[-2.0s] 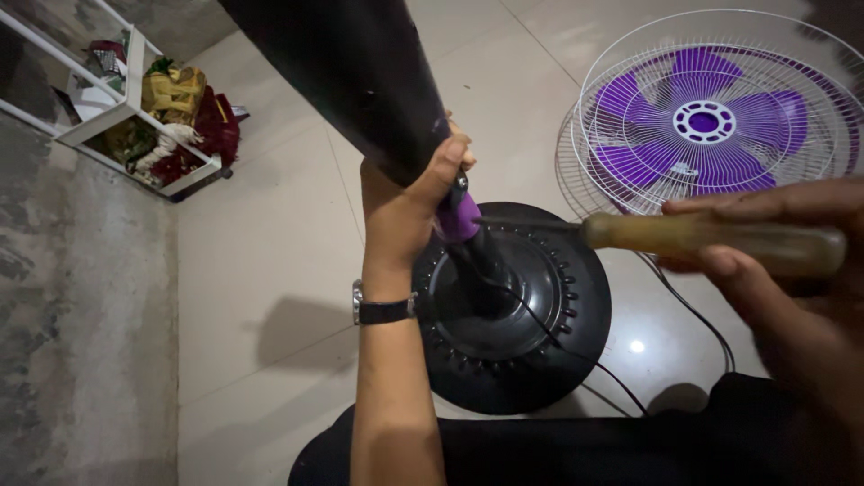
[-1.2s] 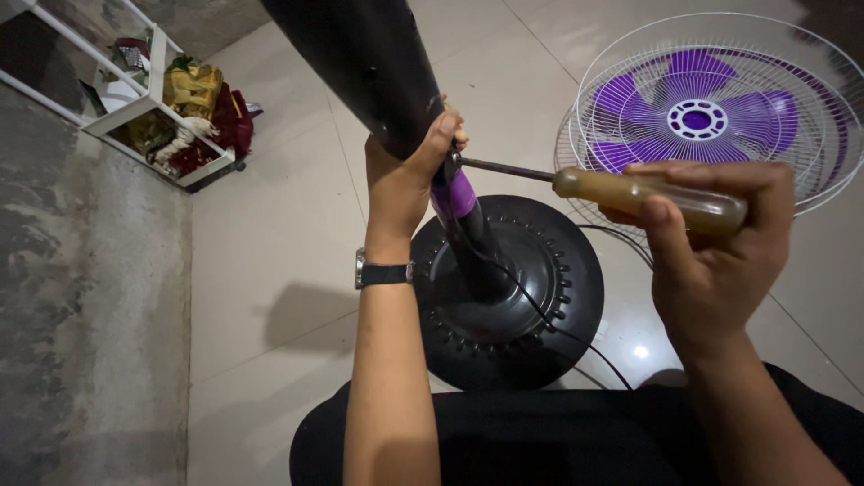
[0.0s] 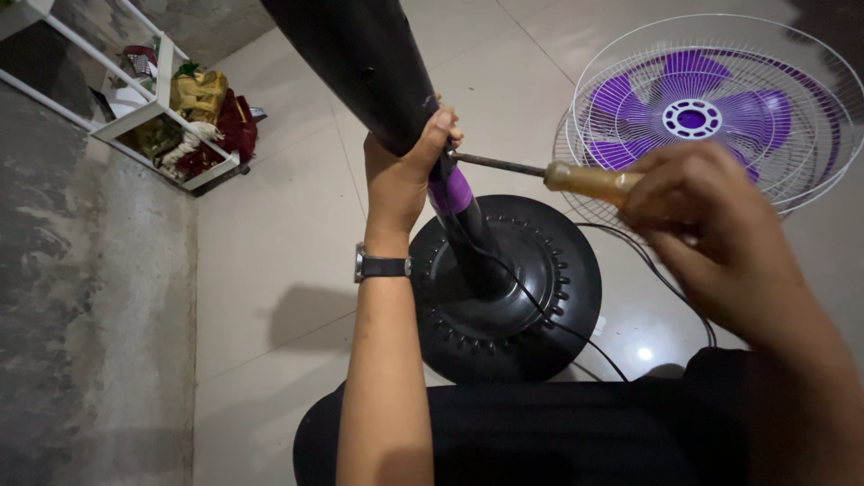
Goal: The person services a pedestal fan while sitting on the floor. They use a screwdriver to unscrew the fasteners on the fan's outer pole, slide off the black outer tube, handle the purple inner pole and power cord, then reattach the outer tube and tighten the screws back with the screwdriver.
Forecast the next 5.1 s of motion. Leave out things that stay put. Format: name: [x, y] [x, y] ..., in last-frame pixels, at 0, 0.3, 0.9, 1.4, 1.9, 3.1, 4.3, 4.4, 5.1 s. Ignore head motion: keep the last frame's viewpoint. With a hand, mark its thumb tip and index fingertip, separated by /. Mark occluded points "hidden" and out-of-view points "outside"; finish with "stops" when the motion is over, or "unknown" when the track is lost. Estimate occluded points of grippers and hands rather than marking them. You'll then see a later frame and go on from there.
yellow-handled screwdriver: [583, 181] [589, 169] [589, 160] [590, 164] [594, 164] [587, 181] [594, 163] [587, 167] [582, 188]
right hand: [624, 219]/[639, 196] [661, 155]/[653, 143] [665, 161]/[671, 136] [660, 180]/[671, 160] [652, 167]/[658, 148] [682, 163]/[666, 157] [728, 138]/[665, 145] [696, 140]/[657, 147] [648, 181]/[649, 167]

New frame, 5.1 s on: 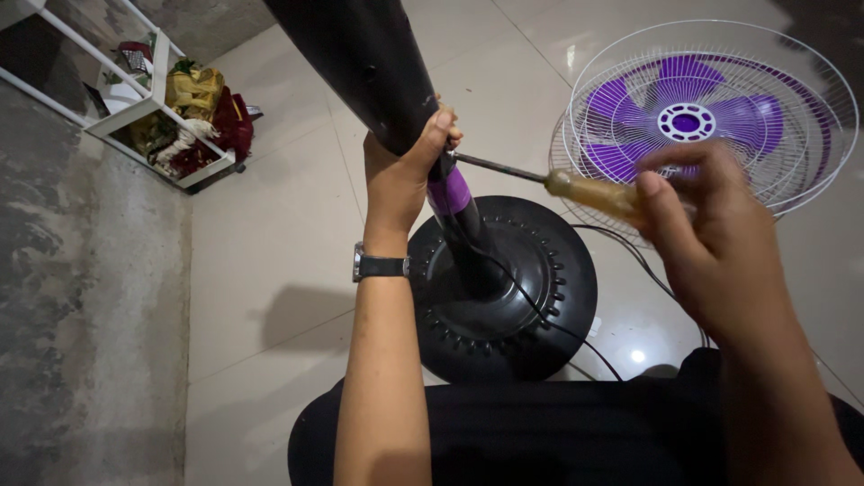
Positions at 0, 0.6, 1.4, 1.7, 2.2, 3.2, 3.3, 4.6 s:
yellow-handled screwdriver: [578, 190] [574, 193] [590, 168] [592, 171] [582, 190] [585, 180] [573, 200] hidden
black outer tube with fan motor: [352, 57] [364, 62] [368, 68] [367, 67] [369, 72] [372, 74] [373, 73] [348, 54]
small metal screw: [454, 155] [456, 155] [456, 157] [456, 157] [457, 157] [457, 157] [458, 156] [436, 154]
left hand: [450, 115]/[444, 104] [452, 115]/[447, 106] [452, 118]/[448, 109] [452, 115]/[447, 106] [454, 115]/[450, 107] [453, 118]/[448, 104] [453, 119]/[449, 106] [431, 121]/[432, 120]
right hand: [645, 183]/[647, 170] [642, 175]/[632, 185] [654, 200]/[662, 168] [656, 175]/[677, 148] [656, 180]/[652, 167] [634, 198]/[649, 168] [626, 211]/[643, 185] [446, 155]/[449, 167]

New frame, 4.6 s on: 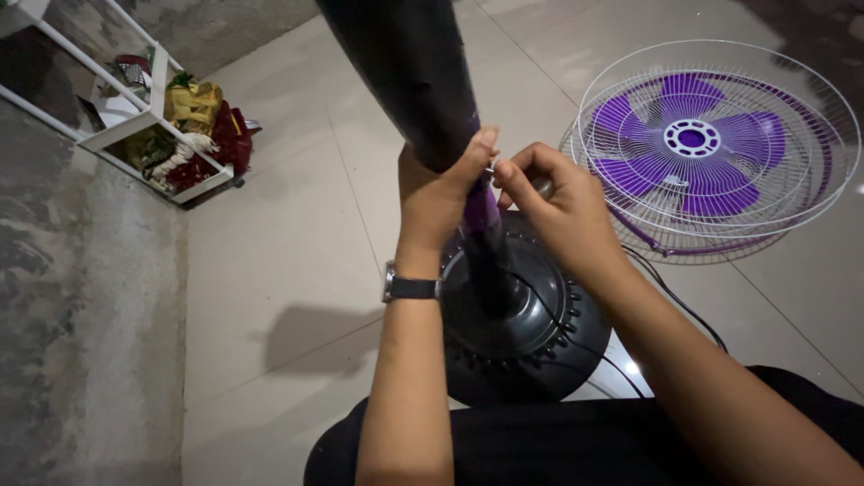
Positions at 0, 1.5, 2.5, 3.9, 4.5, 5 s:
black outer tube with fan motor: [405, 65] [405, 65] [407, 63] [404, 63] [397, 62] [387, 56]
right hand: [504, 171]/[504, 184] [492, 180]/[505, 167] [492, 178]/[504, 171] [492, 179]/[509, 169] [494, 178]/[507, 181] [494, 185]/[510, 161]

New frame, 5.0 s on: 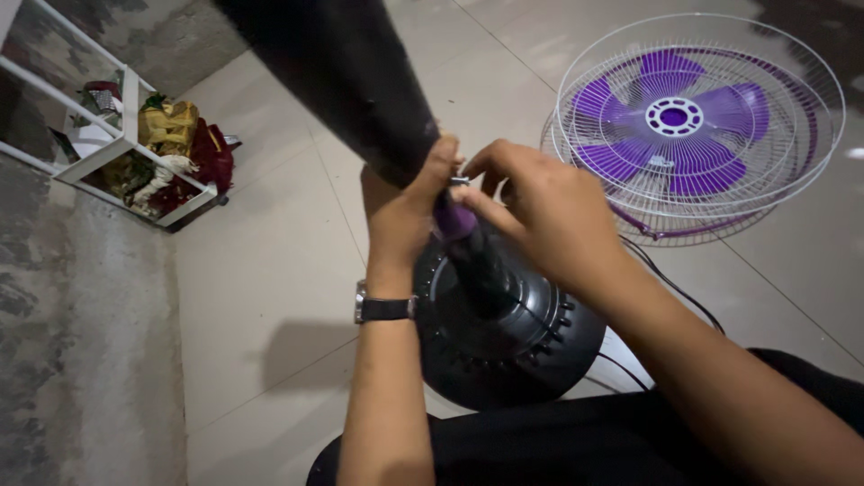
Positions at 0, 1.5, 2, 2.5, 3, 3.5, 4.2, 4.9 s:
black outer tube with fan motor: [331, 70] outside [211, 21] [17, 0] [298, 67] [269, 85] [336, 178] [354, 200]
purple pole collar: [456, 219] [456, 219] [459, 240] [446, 240] [422, 257] [440, 247] [448, 235] [450, 234]
left hand: [451, 147]/[446, 139] [441, 144]/[428, 125] [444, 159]/[435, 158] [289, 123]/[275, 99] [339, 222]/[302, 191] [335, 216]/[329, 216] [392, 243]/[405, 262] [399, 250]/[414, 278]
right hand: [459, 198]/[474, 170] [453, 232]/[447, 172] [427, 249]/[423, 200] [416, 268]/[420, 239] [425, 237]/[416, 212] [406, 279]/[414, 232] [418, 256]/[423, 227] [419, 254]/[426, 227]

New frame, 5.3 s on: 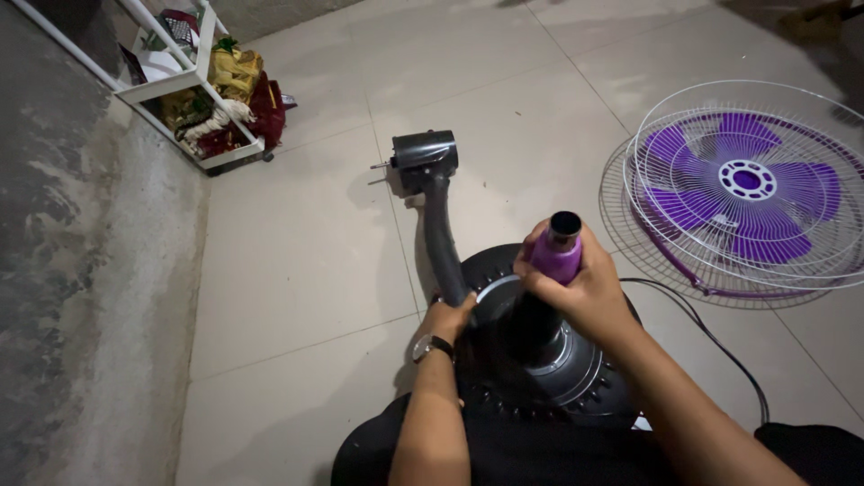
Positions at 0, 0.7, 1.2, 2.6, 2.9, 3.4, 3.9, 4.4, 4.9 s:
purple pole collar: [555, 257] [547, 252] [556, 251] [551, 260] [550, 273] [562, 262] [572, 263] [585, 261] [596, 270]
left hand: [485, 285]/[464, 293] [573, 297]/[538, 254] [582, 293]/[554, 257] [568, 297]/[536, 253] [576, 300]/[547, 261] [583, 309]/[554, 254] [600, 294]/[578, 264] [603, 296]/[582, 265] [608, 317]/[582, 277]
right hand: [520, 276]/[533, 246] [512, 263]/[523, 250] [516, 260]/[530, 259] [508, 238]/[527, 248] [503, 256]/[538, 253] [527, 284]/[536, 272] [533, 261]/[556, 250] [528, 265]/[552, 245] [559, 311]/[560, 287]

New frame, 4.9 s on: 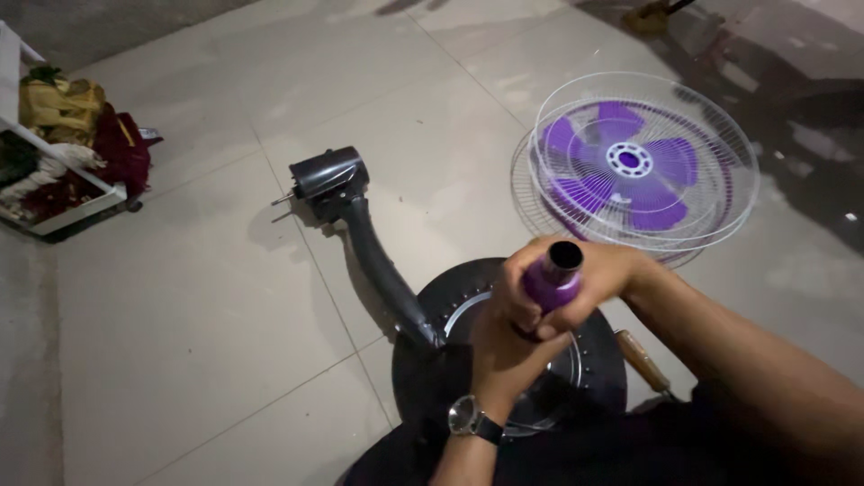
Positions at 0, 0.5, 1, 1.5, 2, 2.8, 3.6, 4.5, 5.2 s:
black outer tube with fan motor: [362, 240] [362, 240] [362, 240] [362, 240] [362, 240] [362, 240] [373, 231] [175, 42] outside
purple pole collar: [552, 283] [543, 279] [557, 304] [557, 304] [557, 304] [557, 304] [557, 304] [563, 300] [644, 315]
metal inner pole: [564, 261] [564, 261] [571, 296] [612, 275] [619, 258] [635, 241] [618, 234] [590, 239] [724, 258]
left hand: [570, 326]/[536, 289] [574, 329]/[538, 281] [574, 335]/[530, 301] [589, 349]/[537, 301] [608, 296]/[600, 266] [392, 254]/[370, 281] [409, 223]/[396, 237] [281, 57]/[326, 23] unknown
right hand: [534, 339]/[527, 312] [502, 306]/[521, 284] [564, 316]/[542, 278] [618, 250]/[599, 208] [667, 237]/[607, 196] [619, 267]/[560, 255] [621, 257]/[563, 253] [587, 253]/[537, 250] [686, 266]/[612, 299]

